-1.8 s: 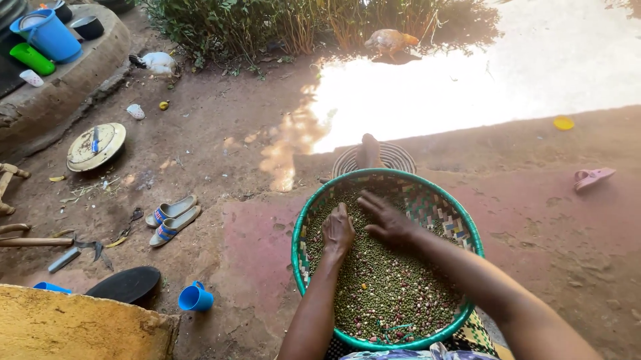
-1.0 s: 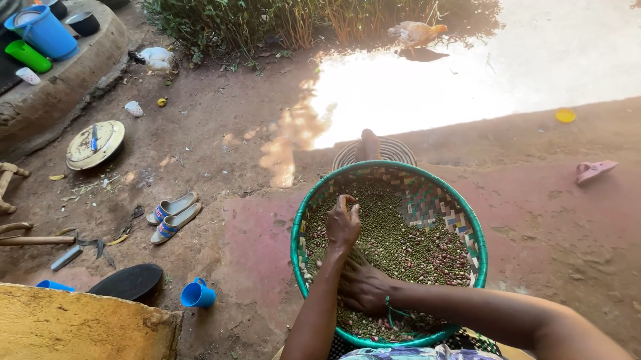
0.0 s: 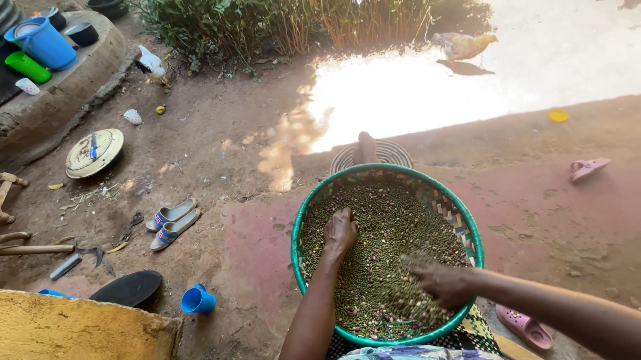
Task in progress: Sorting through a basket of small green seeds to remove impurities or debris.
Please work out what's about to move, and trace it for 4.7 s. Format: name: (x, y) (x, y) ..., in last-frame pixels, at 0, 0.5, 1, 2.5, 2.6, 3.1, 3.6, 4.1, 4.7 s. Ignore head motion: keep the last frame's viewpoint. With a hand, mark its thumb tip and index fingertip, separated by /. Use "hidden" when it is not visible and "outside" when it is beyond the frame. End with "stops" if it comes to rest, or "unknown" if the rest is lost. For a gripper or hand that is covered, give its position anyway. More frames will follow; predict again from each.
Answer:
pile of small green seeds: (386, 258) (388, 254) (385, 263) (375, 241) (373, 243) (382, 257) (386, 254) (381, 254) (387, 257)
left hand: (354, 222)/(350, 220) (347, 209)/(350, 209) (347, 213)/(345, 211) (326, 192)/(326, 189) (335, 197)/(333, 192) (347, 216)/(347, 207) (381, 198)/(377, 194) (350, 192)/(355, 188) (364, 206)/(364, 207)
right hand: (436, 296)/(427, 296) (352, 283)/(342, 264) (377, 242)/(376, 223) (374, 279)/(367, 274) (379, 256)/(392, 258) (370, 219)/(369, 212) (394, 191)/(384, 186) (382, 199)/(379, 192) (374, 199)/(373, 195)

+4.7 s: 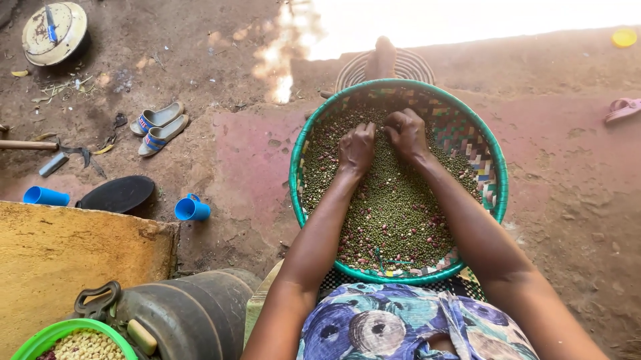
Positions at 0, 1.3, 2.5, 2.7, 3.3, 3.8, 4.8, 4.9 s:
left hand: (371, 135)/(372, 136) (360, 110)/(378, 126) (361, 114)/(371, 117) (353, 112)/(364, 115) (356, 118)/(366, 118) (376, 142)/(364, 139) (365, 142)/(365, 145) (363, 141)/(363, 143)
right hand: (385, 128)/(385, 123) (384, 117)/(374, 108) (374, 128)/(367, 126) (381, 132)/(372, 120) (389, 121)/(386, 107) (390, 133)/(393, 132) (386, 131)/(384, 124) (384, 132)/(382, 124)

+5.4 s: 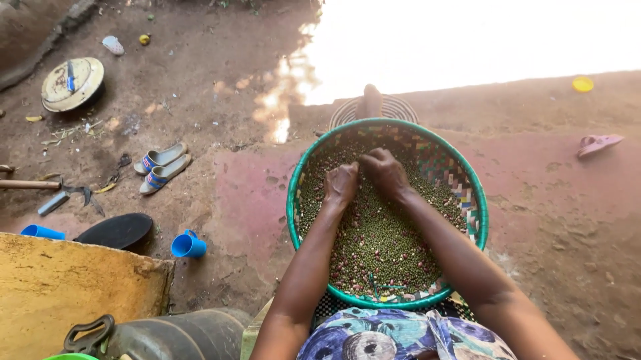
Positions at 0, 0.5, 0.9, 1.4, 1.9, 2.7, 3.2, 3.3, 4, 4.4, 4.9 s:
left hand: (352, 174)/(355, 177) (358, 184)/(357, 178) (361, 183)/(359, 179) (358, 177)/(360, 181) (373, 165)/(373, 160) (372, 157)/(373, 154) (354, 153)/(356, 156) (356, 156)/(367, 165) (365, 167)/(368, 165) (350, 157)/(357, 161) (334, 152)/(332, 149)
right hand: (363, 171)/(361, 166) (371, 159)/(378, 160) (366, 182)/(366, 177) (365, 185)/(366, 181) (372, 160)/(365, 162) (370, 160)/(366, 155) (387, 156)/(379, 145) (386, 153)/(377, 142) (367, 164)/(352, 155) (369, 162)/(357, 150) (357, 192)/(355, 185)

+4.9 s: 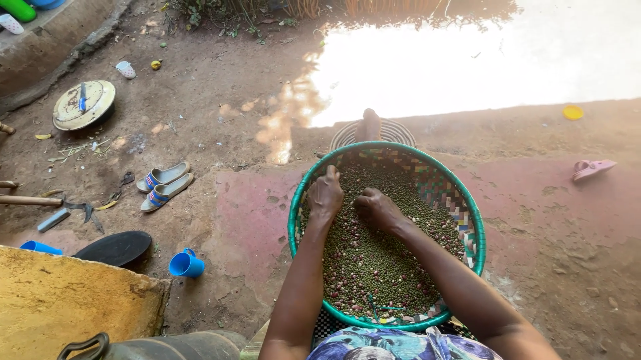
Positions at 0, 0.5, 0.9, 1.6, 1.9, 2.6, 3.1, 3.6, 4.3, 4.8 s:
left hand: (335, 172)/(334, 170) (350, 189)/(343, 183) (320, 160)/(328, 163) (325, 162)/(333, 163) (337, 171)/(345, 170) (355, 197)/(356, 199) (361, 206)/(359, 202) (358, 191)/(355, 193) (366, 192)/(367, 188) (368, 190)/(359, 185)
right hand: (357, 212)/(356, 205) (356, 205)/(360, 201) (327, 234)/(316, 214) (344, 215)/(331, 196) (385, 189)/(384, 185) (383, 182)/(376, 173) (386, 183)/(383, 180) (373, 194)/(375, 192) (364, 186)/(363, 181) (367, 183)/(368, 178)

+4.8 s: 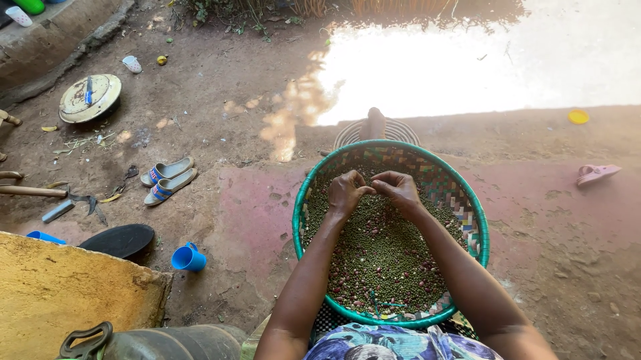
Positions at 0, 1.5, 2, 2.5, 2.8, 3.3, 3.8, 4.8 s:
left hand: (373, 188)/(363, 184) (365, 206)/(362, 200) (368, 200)/(366, 195) (325, 153)/(341, 161) (326, 154)/(342, 161) (351, 185)/(347, 186) (344, 178)/(346, 192) (360, 187)/(359, 193)
right hand: (371, 181)/(372, 177) (386, 187)/(382, 185) (379, 193)/(381, 193) (344, 225)/(336, 205) (324, 255)/(306, 238) (367, 221)/(381, 226) (366, 192)/(368, 188) (381, 175)/(374, 175)

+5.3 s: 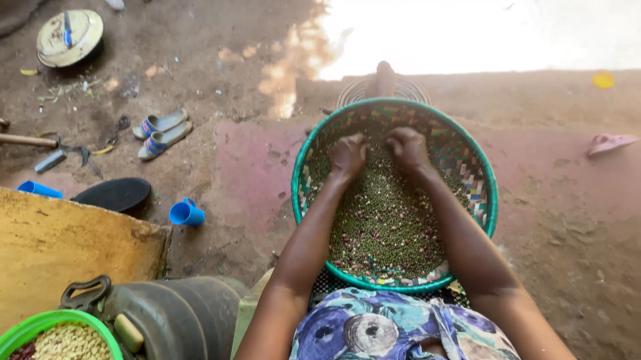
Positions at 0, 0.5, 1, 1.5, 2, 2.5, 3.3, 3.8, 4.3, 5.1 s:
left hand: (367, 146)/(367, 145) (358, 145)/(368, 149) (366, 148)/(365, 151) (365, 140)/(367, 141) (354, 128)/(364, 137) (354, 152)/(357, 144) (349, 135)/(357, 139) (360, 134)/(368, 144) (366, 140)/(372, 141) (358, 136)/(362, 139)
right hand: (386, 144)/(383, 141) (375, 151)/(375, 146) (376, 155)/(377, 148) (388, 134)/(386, 132) (372, 144)/(370, 138) (370, 141)/(369, 134) (364, 146)/(365, 141) (384, 119)/(383, 127) (377, 126)/(376, 126) (389, 136)/(382, 131)

